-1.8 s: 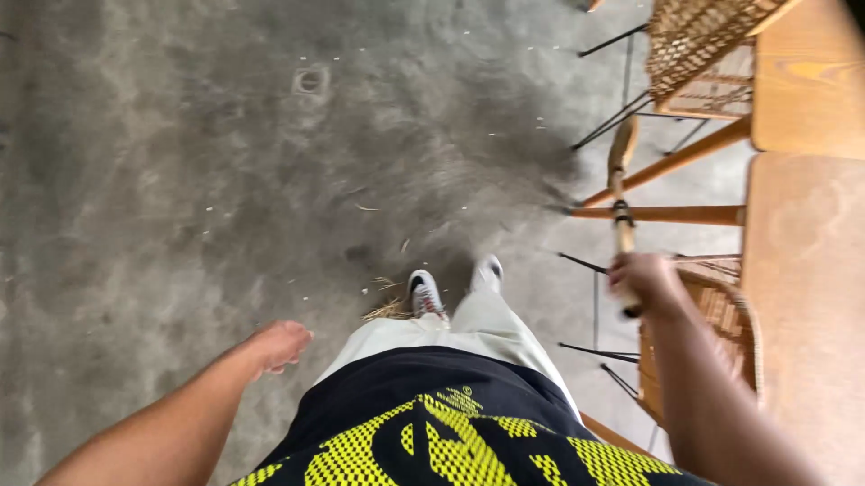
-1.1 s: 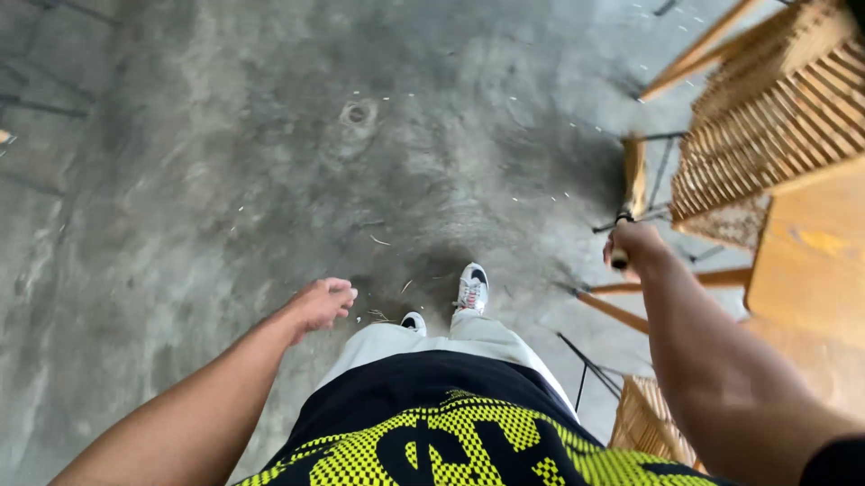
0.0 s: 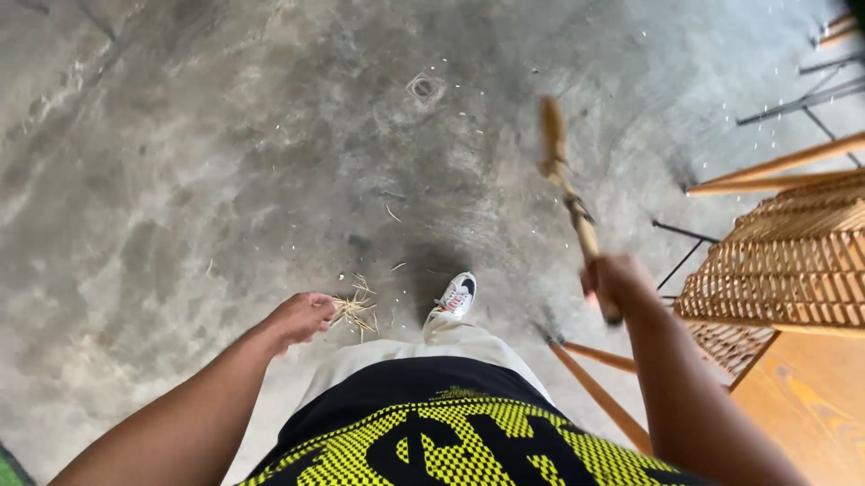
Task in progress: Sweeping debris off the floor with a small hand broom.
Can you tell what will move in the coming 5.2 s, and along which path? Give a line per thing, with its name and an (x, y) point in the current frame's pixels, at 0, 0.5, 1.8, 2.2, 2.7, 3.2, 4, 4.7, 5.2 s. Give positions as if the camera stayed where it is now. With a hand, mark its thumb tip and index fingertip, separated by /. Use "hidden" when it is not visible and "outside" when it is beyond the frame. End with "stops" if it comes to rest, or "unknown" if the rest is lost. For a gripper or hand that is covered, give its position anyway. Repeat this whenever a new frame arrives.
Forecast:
small wooden-handled broom: (574, 205) (454, 254) (392, 340) (376, 380) (472, 330) (514, 384) outside (232, 484) outside
left hand: (335, 307)/(332, 303) (276, 419)/(278, 413) outside outside outside outside outside outside outside
right hand: (585, 268)/(580, 278) (452, 241)/(449, 253) (437, 334)/(442, 342) (445, 402)/(446, 406) (526, 348)/(525, 349) (519, 398)/(519, 409) (414, 481)/(414, 485) outside outside

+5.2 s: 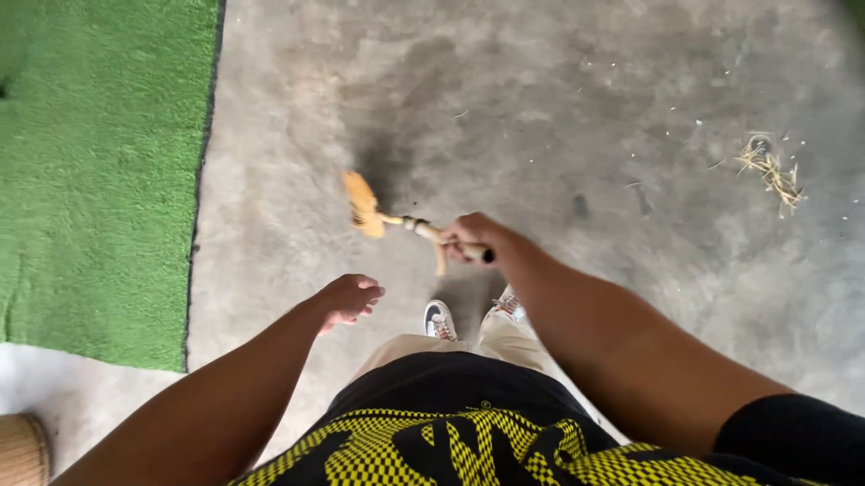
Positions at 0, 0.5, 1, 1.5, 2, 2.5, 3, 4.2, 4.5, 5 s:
small wooden-handled broom: (414, 224) (748, 177) (554, 95) (331, 106) (557, 60) outside outside outside outside outside
left hand: (381, 289)/(380, 290) (458, 218)/(448, 219) (418, 168)/(416, 175) (305, 148)/(310, 158) (300, 122)/(305, 134) (323, 60)/(324, 75) outside outside outside outside
right hand: (450, 236)/(445, 247) (756, 196)/(753, 201) (588, 153)/(585, 163) (364, 116)/(369, 125) (568, 81)/(570, 90) (399, 9)/(395, 11) outside outside outside outside

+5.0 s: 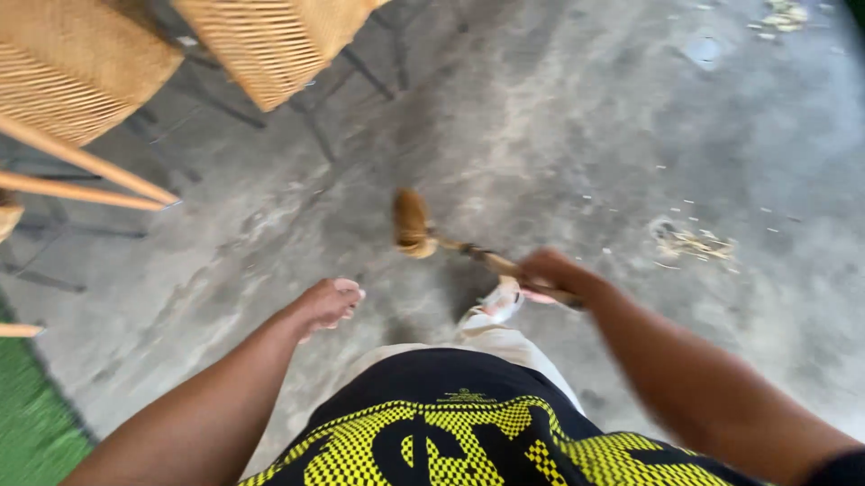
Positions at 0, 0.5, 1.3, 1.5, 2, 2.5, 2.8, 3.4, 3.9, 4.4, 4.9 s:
small wooden-handled broom: (472, 251) (741, 222) (835, 184) (823, 202) (742, 298) outside (843, 291) outside outside outside outside
bunch of dry straw strands: (697, 246) (697, 246) (819, 155) outside outside outside (819, 79) stops
left hand: (363, 295)/(363, 297) (487, 189)/(480, 188) (589, 103)/(577, 107) (616, 71)/(605, 78) (658, 40)/(646, 49) (653, 32)/(640, 42) (690, 30)/(675, 41) (843, 37)/(814, 47) outside outside outside
right hand: (525, 285)/(524, 282) (752, 275)/(752, 288) (838, 243)/(832, 249) (808, 281)/(800, 289) (766, 288)/(768, 287) (845, 153)/(838, 145) (799, 311)/(789, 305) outside outside outside outside

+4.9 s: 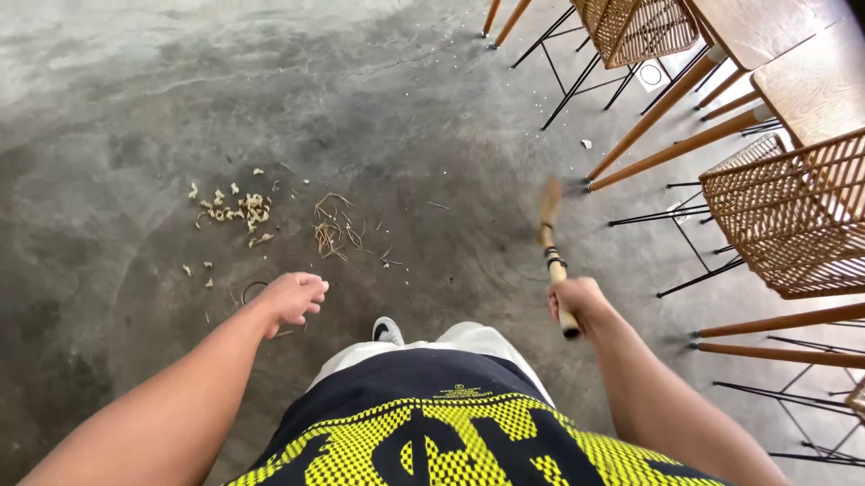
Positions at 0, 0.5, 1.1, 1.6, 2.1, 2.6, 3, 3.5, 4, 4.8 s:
small wooden-handled broom: (554, 257) (602, 228) (714, 171) (672, 177) (664, 115) (622, 108) (637, 113) (704, 163) (723, 146) (709, 183)
small pale scrap: (587, 144) (587, 144) (587, 144) (587, 144) (587, 144) (569, 115) (538, 61) (395, 117) stops
left hand: (327, 286)/(325, 286) (427, 214)/(421, 219) (540, 132)/(518, 134) (552, 114)/(533, 118) (526, 80)/(512, 88) (448, 66)/(436, 73) (473, 69)/(464, 79) (511, 78)/(496, 87) (540, 112)/(522, 116) (547, 116)/(531, 122)
right hand: (548, 288)/(551, 297) (622, 267)/(616, 270) (695, 197)/(712, 200) (667, 207)/(668, 210) (684, 159)/(674, 163) (603, 132)/(604, 133) (658, 163)/(658, 168) (713, 196)/(710, 198) (716, 182)/(717, 191) (722, 225)/(717, 229)

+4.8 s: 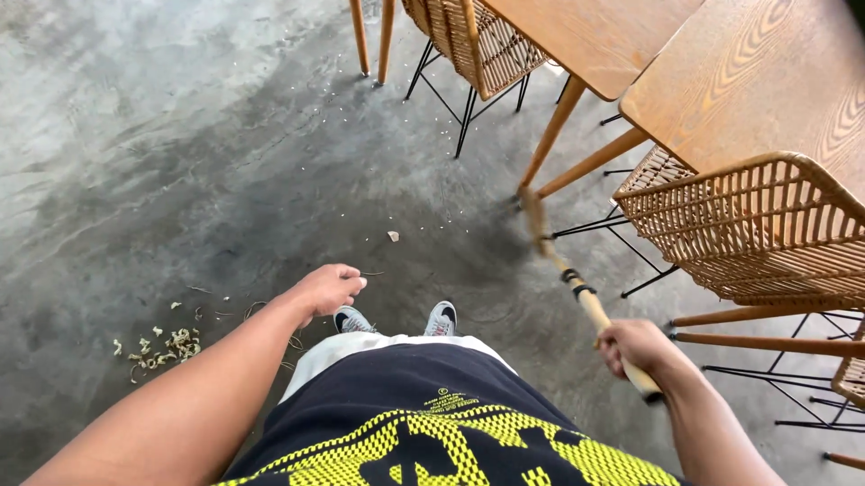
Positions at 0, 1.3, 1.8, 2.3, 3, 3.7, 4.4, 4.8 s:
small wooden-handled broom: (576, 282) (400, 156) (410, 134) (326, 170) (370, 175) (303, 117) outside outside
left hand: (363, 283)/(358, 277) (224, 265)/(227, 266) (210, 271)/(209, 272) (219, 276)/(221, 274) (190, 331)/(198, 332) (191, 276)/(200, 280) (140, 124)/(146, 138) (146, 106)/(154, 123)
right hand: (599, 334)/(594, 342) (410, 210)/(421, 212) (384, 175)/(388, 178) (364, 201)/(362, 206) (399, 209)/(399, 215) (331, 130)/(330, 135) (362, 6)/(361, 5) (347, 11)/(345, 8)

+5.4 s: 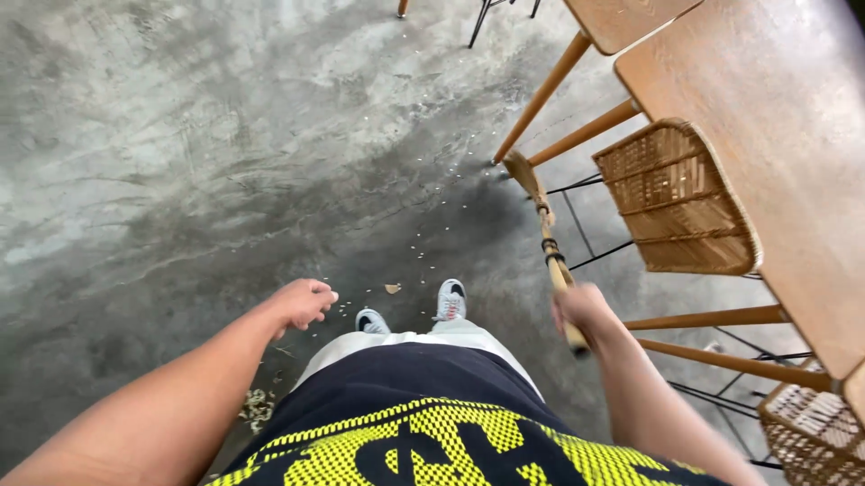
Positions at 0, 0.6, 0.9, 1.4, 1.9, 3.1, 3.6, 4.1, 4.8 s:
small wooden-handled broom: (551, 250) (542, 210) (531, 175) (499, 212) (527, 99) (530, 308) (536, 372) (635, 333) outside
small pale scrap: (392, 288) (392, 288) (392, 288) (392, 288) (392, 288) (392, 288) (392, 288) (392, 288) outside
left hand: (335, 297)/(333, 297) (317, 321)/(316, 322) (312, 318)/(308, 317) (309, 329)/(306, 326) (328, 313)/(326, 322) outside outside outside outside
right hand: (556, 297)/(554, 310) (568, 249)/(562, 250) (535, 192)/(534, 193) (547, 227)/(537, 236) (519, 124)/(519, 128) (584, 310)/(588, 317) (542, 355)/(546, 358) (649, 343)/(648, 348) outside

